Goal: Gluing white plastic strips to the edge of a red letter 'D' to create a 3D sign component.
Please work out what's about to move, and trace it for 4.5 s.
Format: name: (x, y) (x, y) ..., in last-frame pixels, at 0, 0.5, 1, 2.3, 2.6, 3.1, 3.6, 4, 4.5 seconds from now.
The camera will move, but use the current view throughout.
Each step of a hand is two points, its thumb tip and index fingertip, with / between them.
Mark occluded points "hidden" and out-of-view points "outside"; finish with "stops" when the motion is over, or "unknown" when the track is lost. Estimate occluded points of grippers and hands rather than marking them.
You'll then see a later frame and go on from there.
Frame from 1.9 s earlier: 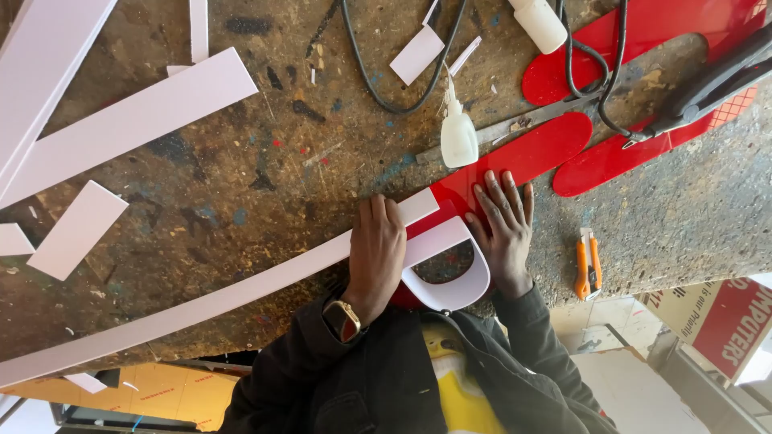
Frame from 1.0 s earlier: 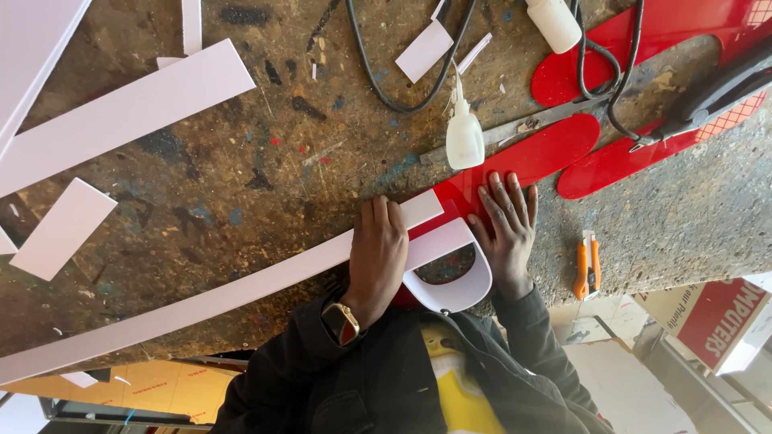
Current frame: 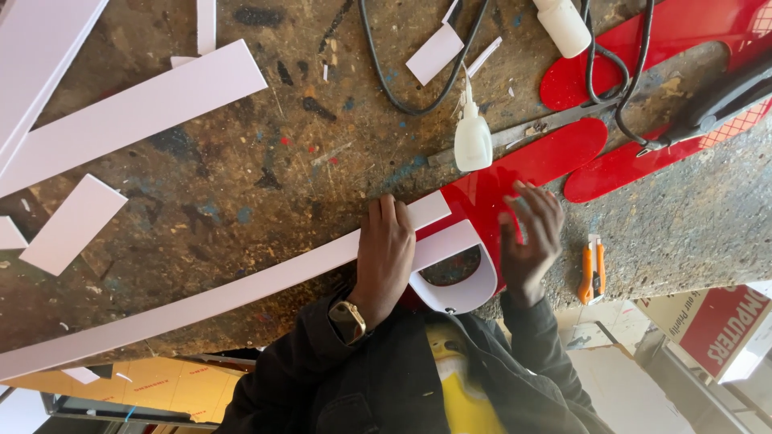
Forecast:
long white plastic strip: (224, 298) (196, 320) (181, 341) (174, 354) (173, 355) (173, 354) (176, 349) (181, 341) (179, 337)
small glue bottle with thin nozzle: (472, 140) (485, 140) (523, 240) (485, 230) (495, 230) (496, 232) (477, 227) (472, 226) (529, 231)
left hand: (401, 222)/(397, 225) (396, 226)/(396, 217) (396, 216)/(389, 208) (404, 218)/(391, 214) (404, 218)/(391, 215) (403, 219)/(391, 214) (399, 219)/(390, 210) (393, 220)/(390, 209) (392, 219)/(391, 202)
right hand: (501, 213)/(507, 197) (473, 152)/(507, 147) (511, 257)/(526, 237) (479, 243)/(488, 231) (491, 242)/(501, 233) (490, 243)/(501, 233) (473, 236)/(476, 228) (470, 235)/(471, 230) (515, 245)/(530, 227)

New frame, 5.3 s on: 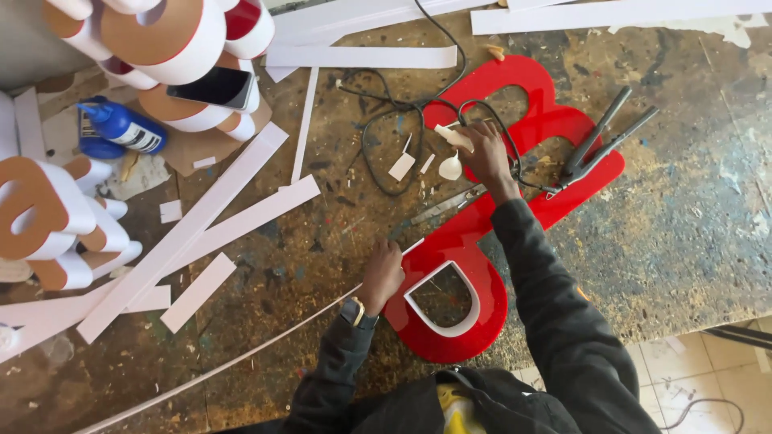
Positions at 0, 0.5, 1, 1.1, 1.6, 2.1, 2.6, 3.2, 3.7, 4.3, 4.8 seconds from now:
red acrylic letter with white inner rim: (458, 250) (458, 250) (458, 250) (458, 250) (458, 250) (458, 250) (458, 250) (458, 250) (439, 256) (436, 259) (424, 265)
long white plastic strip: (241, 358) (252, 328) (266, 317) (265, 318) (256, 338) (243, 352) (239, 354) (232, 356) (233, 355) (244, 343) (261, 343)
small white spray bottle: (456, 137) (487, 216) (455, 248) (453, 250) (459, 258) (449, 212) (423, 202) stops
left hand: (394, 268)/(393, 251) (394, 271)/(390, 257) (392, 266)/(389, 262) (391, 264)/(390, 262) (399, 276)/(394, 257) (396, 268)/(392, 253) (391, 263)/(394, 250) (390, 260)/(395, 259) (385, 267)/(390, 260) (365, 283)/(364, 277) (370, 288)/(368, 282)
right hand: (456, 150)/(458, 131) (483, 228)/(471, 217) (446, 254)/(448, 253) (445, 254)/(444, 254) (446, 262)/(448, 255) (435, 212)/(443, 207) (410, 255)/(406, 240) (403, 254)/(406, 251) (402, 250)/(396, 251) (402, 247)/(395, 247) (401, 247)/(393, 245)

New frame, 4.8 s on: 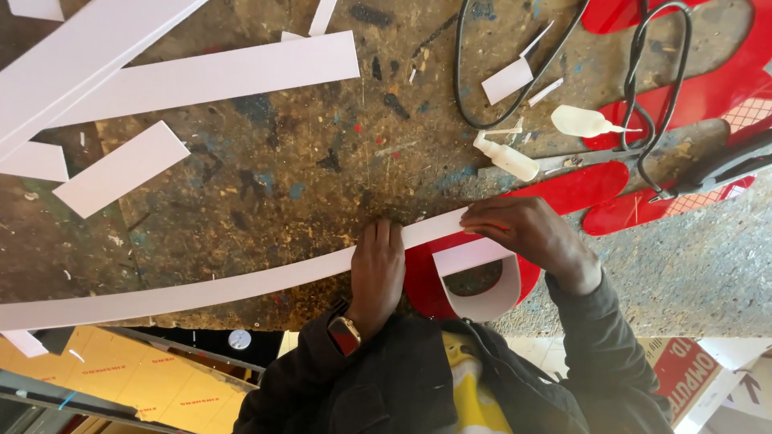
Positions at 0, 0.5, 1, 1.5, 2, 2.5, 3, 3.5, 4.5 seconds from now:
red acrylic letter with white inner rim: (470, 236) (469, 237) (468, 238) (523, 234) stops
long white plastic strip: (241, 286) (242, 282) (243, 281) (236, 283) (210, 298) (208, 310) (208, 302) stops
small glue bottle with thin nozzle: (580, 122) (580, 122) (580, 122) (580, 122) (544, 246) (493, 279) (471, 261) (478, 262) (489, 264)
right hand: (470, 233)/(458, 223) (468, 232)/(456, 221) (468, 233)/(457, 219) (580, 160)/(579, 163) (528, 265)/(543, 240) (495, 294)/(490, 281) (473, 279)/(462, 269) (477, 279)/(469, 268) (487, 281)/(483, 268)

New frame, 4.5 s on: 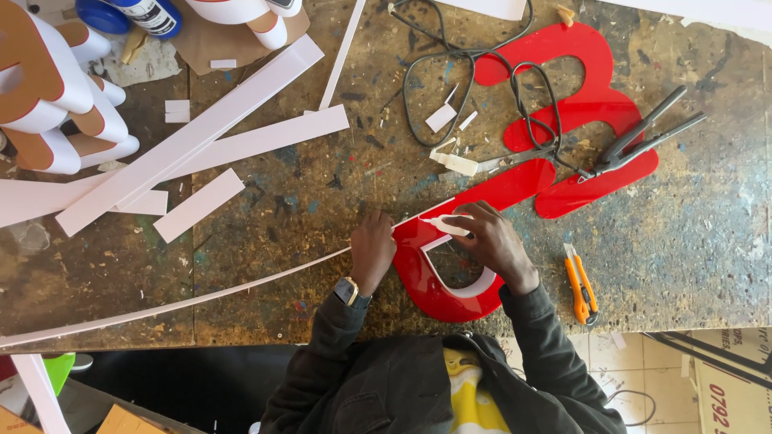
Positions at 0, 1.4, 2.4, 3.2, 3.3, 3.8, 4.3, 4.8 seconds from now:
red acrylic letter with white inner rim: (475, 200) (475, 200) (475, 200) (475, 200) (475, 200) (475, 200) (475, 200) (481, 216)
long white plastic strip: (241, 287) (239, 289) (234, 293) (235, 291) (233, 292) (229, 293) (225, 294) (233, 286)
small glue bottle with thin nozzle: (450, 224) (432, 231) (408, 165) stops
small white spray bottle: (457, 164) (457, 164) (452, 160) (442, 233) (438, 235) (450, 219) (500, 169) (500, 169)
right hand: (451, 237)/(444, 224) (434, 242)/(425, 231) (449, 172)/(459, 145) (434, 232)/(454, 252) (430, 238)/(452, 256) (445, 225)/(453, 237) (493, 241)/(495, 231) (485, 264)/(476, 253)

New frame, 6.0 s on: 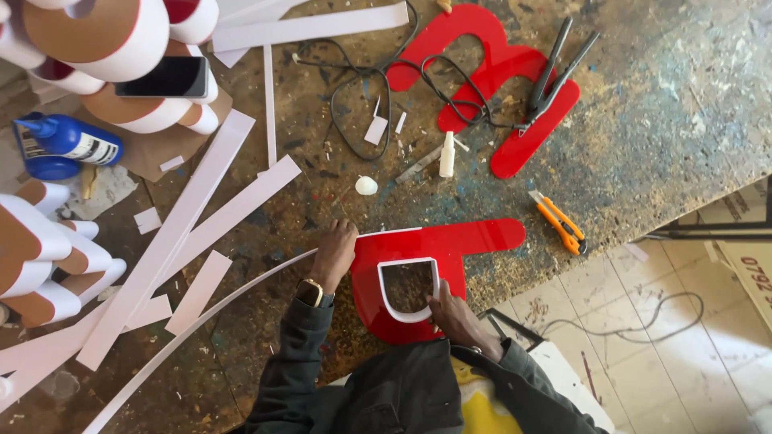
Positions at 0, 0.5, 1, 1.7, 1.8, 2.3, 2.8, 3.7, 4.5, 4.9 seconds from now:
red acrylic letter with white inner rim: (442, 246) (399, 188) (375, 173) (376, 177) (374, 177) (364, 172) (362, 173) (357, 174) (340, 193) (334, 201)
long white plastic strip: (217, 306) (224, 268) (236, 244) (234, 252) (234, 254) (231, 254) (231, 253) (230, 255) (222, 295) (227, 305)
left hand: (347, 246)/(350, 238) (342, 228)/(346, 225) (349, 227)/(348, 226) (349, 237)/(347, 232) (350, 239)/(347, 233) (348, 233)/(349, 222) (351, 233)/(352, 224) (350, 228)/(349, 224) (337, 253)/(338, 240) (344, 252)/(344, 239)
right hand: (424, 307)/(430, 300) (410, 236)/(419, 230) (385, 224)/(389, 223) (383, 225)/(394, 224) (382, 223)/(394, 224) (381, 219)/(390, 223) (380, 217)/(384, 221) (373, 219)/(377, 218) (365, 227)/(373, 223) (360, 234)/(373, 224)

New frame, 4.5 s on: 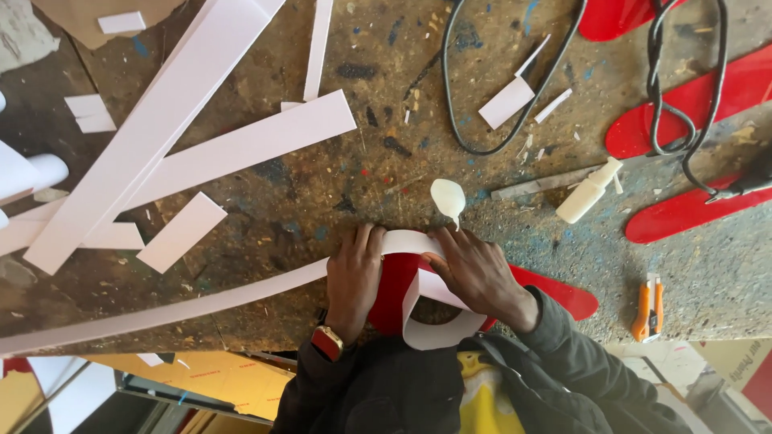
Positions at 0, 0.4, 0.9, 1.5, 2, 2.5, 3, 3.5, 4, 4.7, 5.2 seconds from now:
red acrylic letter with white inner rim: (422, 265) (414, 268) (418, 267) (423, 264) (425, 264) (426, 264) (426, 264) (427, 263) (425, 264) (486, 267) (486, 267)
long white plastic strip: (211, 303) (217, 311) (225, 307) (229, 309) (227, 314) (232, 319) (231, 320) (231, 321) (231, 320) (217, 352) (216, 358)
small glue bottle with thin nozzle: (448, 198) (448, 198) (448, 198) (448, 198) (448, 198) (448, 198) (448, 198) (448, 198) (448, 198) (502, 248) (485, 274)
left hand: (372, 250)/(378, 236) (380, 251)/(387, 237) (389, 245)/(392, 236) (398, 243)/(397, 235) (401, 245)/(398, 236) (403, 242)/(401, 237) (403, 238)/(400, 239) (405, 237)/(400, 238) (401, 235)/(399, 242) (391, 245)/(398, 243) (400, 237)/(398, 239)
right hand: (426, 261)/(435, 241) (415, 261)/(435, 242) (425, 250)/(434, 233) (425, 244)/(432, 229) (429, 246)/(435, 231) (429, 240)/(439, 237) (431, 242)/(440, 237) (432, 242)/(440, 236) (431, 254)/(444, 232) (482, 260)/(494, 235) (481, 295)/(481, 277)

